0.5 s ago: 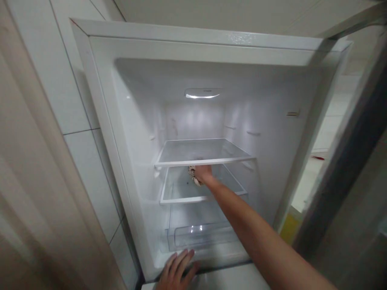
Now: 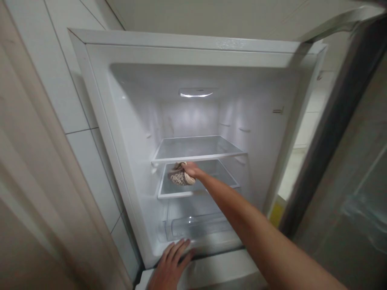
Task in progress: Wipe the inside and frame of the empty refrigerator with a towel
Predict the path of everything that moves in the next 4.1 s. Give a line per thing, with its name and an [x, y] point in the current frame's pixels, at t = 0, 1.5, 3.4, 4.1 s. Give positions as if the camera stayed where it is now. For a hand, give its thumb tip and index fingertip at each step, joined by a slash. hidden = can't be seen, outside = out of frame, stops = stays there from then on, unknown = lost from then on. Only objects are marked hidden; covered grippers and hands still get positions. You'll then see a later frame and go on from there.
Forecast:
brown and beige patterned towel: hidden [181, 194] [177, 162] [207, 162]
left hand: [193, 283]/[195, 251] [193, 286]/[195, 252] [188, 263]/[195, 252] [188, 264]/[195, 250]

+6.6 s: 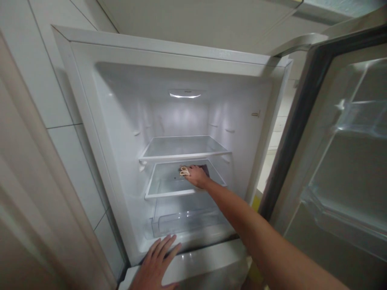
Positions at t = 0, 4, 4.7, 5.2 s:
brown and beige patterned towel: [194, 172] [179, 162] [177, 160] [174, 169]
left hand: [176, 279]/[180, 245] [175, 258]/[181, 245] [176, 258]/[181, 245] [173, 262]/[180, 244]
right hand: [185, 176]/[185, 172] [169, 170]/[169, 168] [168, 165]/[168, 163] [166, 173]/[163, 169]

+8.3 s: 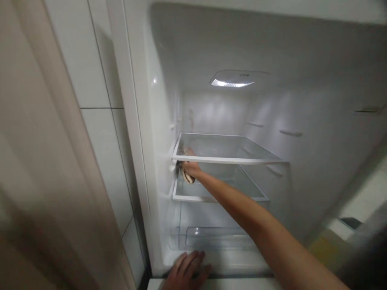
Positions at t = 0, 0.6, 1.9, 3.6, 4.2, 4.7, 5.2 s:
brown and beige patterned towel: hidden [189, 187] outside outside outside outside outside
left hand: [201, 277]/[210, 267] outside/[210, 268] unknown

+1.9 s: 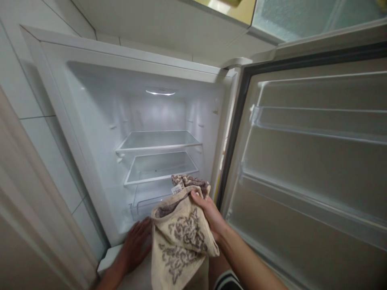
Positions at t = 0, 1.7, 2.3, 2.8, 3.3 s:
brown and beige patterned towel: [181, 234] [185, 229] [178, 238] [165, 254] [160, 231]
right hand: [190, 190]/[185, 188] [209, 177]/[207, 174] [193, 181]/[193, 180] [181, 259]/[159, 234] [169, 260]/[165, 223]

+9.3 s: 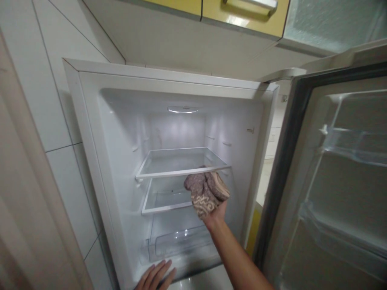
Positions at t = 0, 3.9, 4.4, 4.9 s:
brown and beige patterned towel: [206, 192] [105, 203] [81, 114] [150, 73]
right hand: [218, 184]/[203, 175] [97, 235]/[91, 224] [82, 154]/[76, 132] [202, 53]/[198, 82]

